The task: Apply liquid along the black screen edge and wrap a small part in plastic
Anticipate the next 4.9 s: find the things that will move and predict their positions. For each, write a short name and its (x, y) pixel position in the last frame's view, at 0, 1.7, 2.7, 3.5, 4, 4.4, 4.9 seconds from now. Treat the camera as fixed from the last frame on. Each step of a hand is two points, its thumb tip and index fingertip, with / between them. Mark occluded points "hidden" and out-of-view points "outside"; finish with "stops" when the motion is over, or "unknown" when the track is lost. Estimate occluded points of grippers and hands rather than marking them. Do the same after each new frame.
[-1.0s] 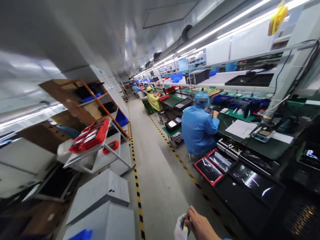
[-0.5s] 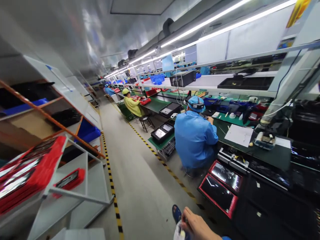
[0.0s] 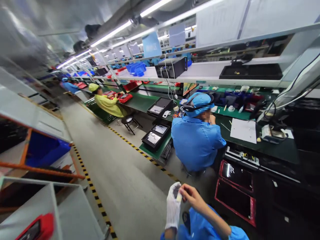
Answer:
small pale yellow piece with clear film: (179, 197) (168, 139) (165, 141) (166, 136) (167, 139) (166, 139) (165, 147)
left hand: (179, 182)/(177, 183) (171, 134)/(167, 142) (170, 145)/(165, 145) (170, 134)/(166, 140) (171, 144)/(167, 143) (167, 143)/(166, 144) (164, 148)/(165, 150)

